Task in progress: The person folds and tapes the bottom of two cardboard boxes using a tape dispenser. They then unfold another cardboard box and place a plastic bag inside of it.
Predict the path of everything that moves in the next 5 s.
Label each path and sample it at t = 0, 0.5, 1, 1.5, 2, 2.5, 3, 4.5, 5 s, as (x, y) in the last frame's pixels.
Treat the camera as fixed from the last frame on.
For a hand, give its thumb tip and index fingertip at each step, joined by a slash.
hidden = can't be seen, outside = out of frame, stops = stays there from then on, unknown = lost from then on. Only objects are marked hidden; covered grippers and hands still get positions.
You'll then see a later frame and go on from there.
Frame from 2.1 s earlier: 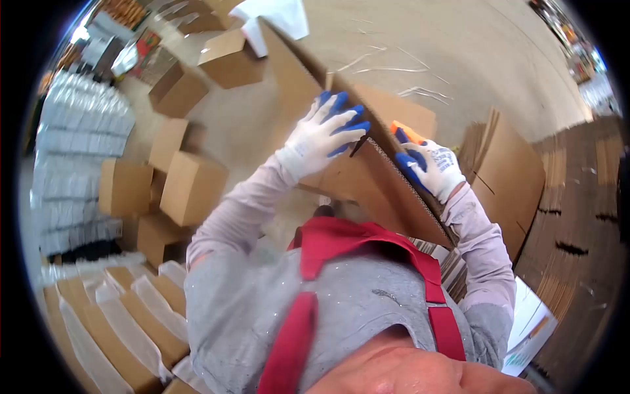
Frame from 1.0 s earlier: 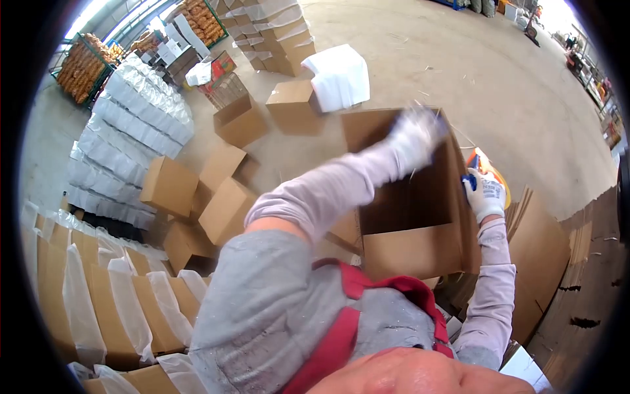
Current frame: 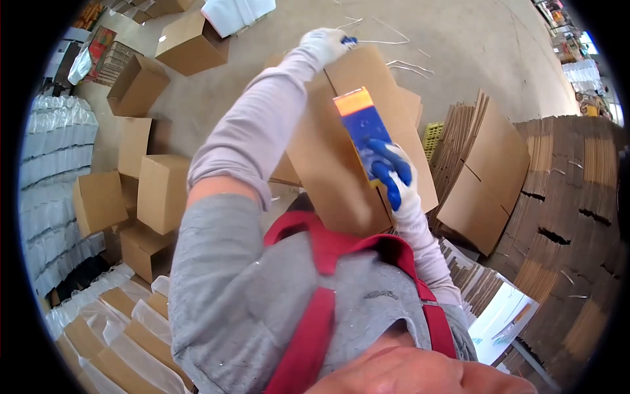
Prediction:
blue and orange tape dispenser: (364, 136) (374, 139) (367, 137) (412, 266) (389, 250) (375, 222) (360, 193) (496, 138) (428, 130)
brown cardboard box: (349, 143) (335, 132) (341, 143) (347, 149) (374, 164) (292, 132) (120, 132) stops
brown cardboard box: hidden hidden hidden hidden hidden hidden (330, 118) (390, 170) (375, 187)
left hand: (354, 44)/(337, 43) (354, 94)/(353, 114) (294, 73)/(289, 66) (346, 50)/(328, 41) (423, 223)/(437, 205) (193, 105)/(181, 106) (330, 85)/(329, 65) (329, 213)/(330, 197) (352, 209)/(358, 203)
right hand: (380, 170)/(379, 148) (391, 180)/(384, 159) (385, 159)/(381, 134) (424, 293)/(418, 280) (395, 241)/(392, 234) (344, 183)/(348, 177) (365, 196)/(363, 189) (476, 149)/(481, 137) (377, 164)/(389, 143)

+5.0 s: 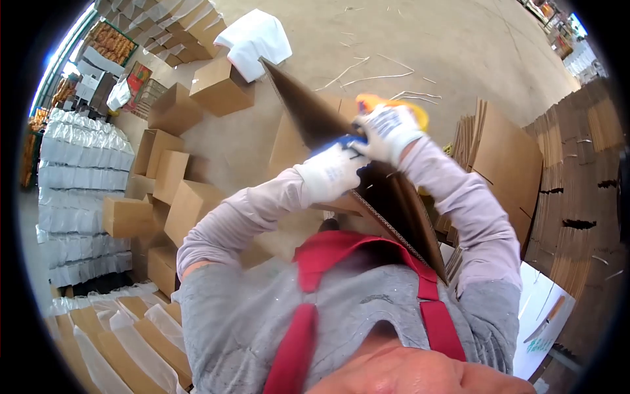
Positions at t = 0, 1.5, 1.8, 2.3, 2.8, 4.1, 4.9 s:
blue and orange tape dispenser: (394, 111) (457, 132) (422, 139) (388, 116) (355, 132) (414, 259) (392, 235)
brown cardboard box: (359, 167) (369, 141) (343, 147) (351, 151) (336, 129) (357, 174) (378, 164)
left hand: (343, 190)/(347, 185) (353, 70)/(347, 49) (333, 118)/(327, 108) (347, 76)/(336, 71) (345, 118)/(338, 123) (358, 77)/(347, 67) (311, 103)/(295, 105)
right hand: (355, 144)/(366, 131) (434, 145)/(437, 136) (387, 165)/(391, 152) (398, 160)/(396, 139) (369, 156)/(363, 145) (420, 276)/(421, 265) (396, 206)/(397, 204)

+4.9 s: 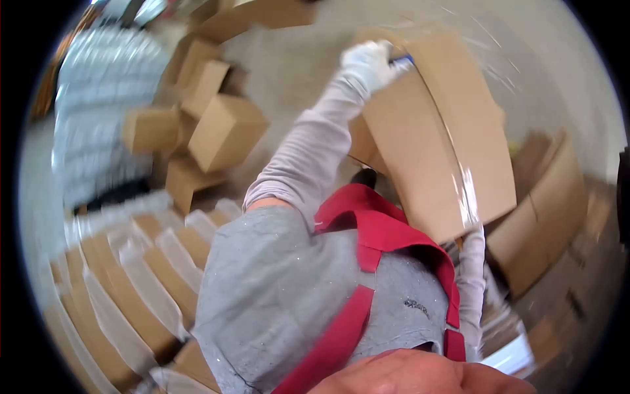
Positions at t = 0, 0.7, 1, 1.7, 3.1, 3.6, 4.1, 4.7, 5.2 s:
blue and orange tape dispenser: (435, 237) (425, 207) (413, 249) (602, 264) (542, 210) (540, 200) (507, 188) (445, 145) (443, 155)
brown cardboard box: (441, 138) (249, 28) stops
brown cardboard box: hidden (417, 109) (417, 115) (481, 183) (467, 201) (435, 149) (421, 159) (424, 135) (428, 129)
left hand: (405, 62)/(380, 54) (437, 76)/(444, 57) (437, 86)/(440, 67) (444, 114)/(461, 102) (440, 264)/(460, 215) (408, 200)/(408, 173) (417, 108)/(415, 91) (443, 43)/(426, 35) (437, 120)/(423, 116)
right hand: (451, 210)/(451, 205) (429, 216)/(429, 209) (416, 253)/(416, 248) (594, 287)/(605, 270) (511, 211)/(516, 201) (512, 204)/(519, 190) (460, 200)/(471, 187) (448, 203)/(456, 182) (444, 202)/(441, 181)

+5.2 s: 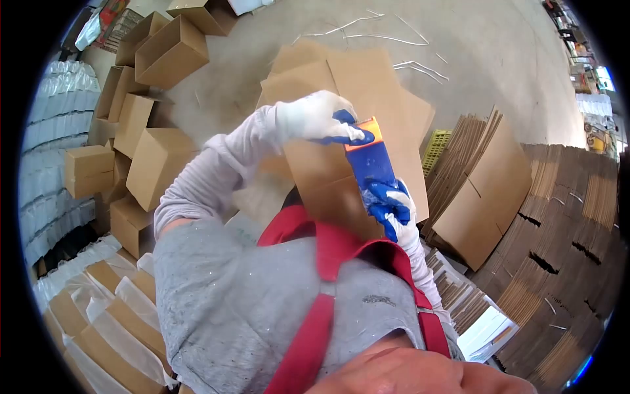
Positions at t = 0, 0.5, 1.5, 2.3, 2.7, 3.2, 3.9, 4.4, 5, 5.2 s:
blue and orange tape dispenser: (372, 165) (368, 145) (384, 270) (273, 177) (367, 229) (383, 244) (458, 173) (504, 151) (486, 145) (485, 145)
brown cardboard box: (354, 143) (341, 142) (344, 156) (175, 130) (120, 74) stops
brown cardboard box: hidden hidden hidden (357, 127) (359, 119) (390, 133) (408, 176) (424, 175) (390, 165) (391, 154)
left hand: (362, 133)/(349, 130) (321, 58)/(310, 62) (390, 263)/(407, 250) (155, 68)/(158, 55) (358, 88)/(366, 66) (341, 66)/(345, 62) (380, 101)/(424, 87) (336, 209)/(345, 202) (365, 201)/(363, 179) (395, 165)/(407, 142)
right hand: (380, 211)/(374, 190) (380, 179)/(378, 153) (389, 265)/(386, 256) (278, 192)/(272, 185) (368, 231)/(368, 224) (387, 248)/(389, 241) (412, 188)/(427, 173) (476, 155)/(480, 139) (455, 140)/(458, 129) (458, 142)/(460, 131)

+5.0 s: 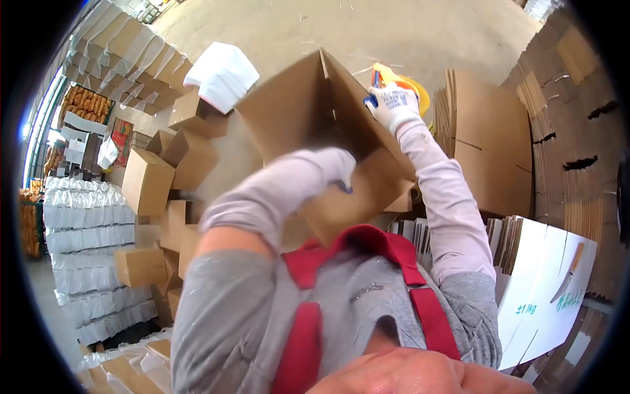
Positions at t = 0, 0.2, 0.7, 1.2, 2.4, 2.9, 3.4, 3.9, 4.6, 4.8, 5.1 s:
blue and orange tape dispenser: (399, 89) (397, 89) (397, 86) (355, 116) (323, 134) (318, 133) (390, 218) (405, 248) (282, 213) (255, 204) (363, 210)
brown cardboard box: (330, 148) (324, 140) (325, 131) (317, 148) (307, 138) (336, 166) (346, 180) (340, 171) (265, 197) (168, 219) (168, 219)
brown cardboard box: hidden hidden hidden hidden hidden hidden hidden hidden (278, 131) (278, 131) (321, 144)
left hand: (348, 194)/(342, 180) (350, 152)/(351, 132) (270, 91)/(261, 78) (287, 128)/(282, 121) (305, 111)/(309, 129) (295, 121)/(292, 120) (315, 95)/(302, 96) (400, 223)/(414, 198) (179, 160)/(173, 166) (150, 146)/(139, 148) (321, 120)/(317, 104)
right hand: (369, 102)/(372, 95) (372, 102)/(375, 95) (374, 101)/(377, 94) (338, 145)/(335, 133) (337, 160)/(331, 145) (328, 143)/(327, 129) (410, 243)/(405, 229) (403, 243)/(400, 234) (328, 204)/(330, 202) (272, 203)/(263, 201) (366, 212)/(365, 207)

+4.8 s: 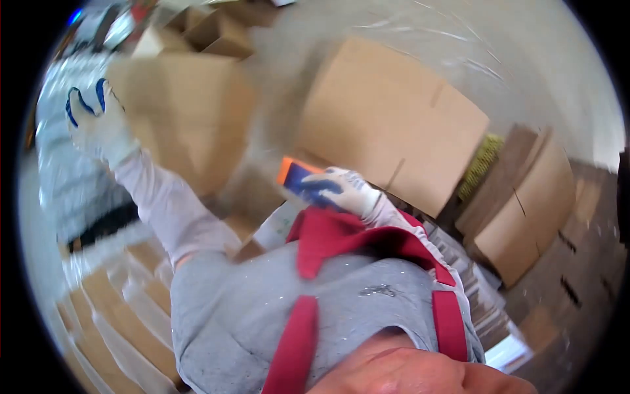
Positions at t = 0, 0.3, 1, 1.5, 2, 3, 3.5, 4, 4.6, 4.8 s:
blue and orange tape dispenser: (305, 182) (409, 217) (466, 253) (498, 243) (511, 210) (530, 185) (478, 161) (447, 180) (439, 174) (438, 173)
brown cardboard box: (392, 126) (401, 115) (421, 127) (436, 202) (461, 248) (448, 205) (429, 182) (411, 163) (420, 162) (409, 161)
left hand: (158, 65)/(138, 62) (413, 84)/(416, 62) (407, 87)/(411, 68) (415, 144)/(450, 137) (408, 183)/(423, 185) (444, 141)/(441, 110) (436, 78)/(429, 45) (423, 71)/(413, 61) (423, 116)/(423, 108) (395, 74)/(386, 74)
right hand: (328, 193)/(317, 181) (411, 224)/(412, 214) (465, 263)/(470, 255) (463, 245)/(480, 229) (483, 217)/(488, 200) (505, 182)/(511, 171) (444, 181)/(447, 164) (447, 220)/(447, 201) (444, 215)/(442, 191) (447, 200)/(448, 177)

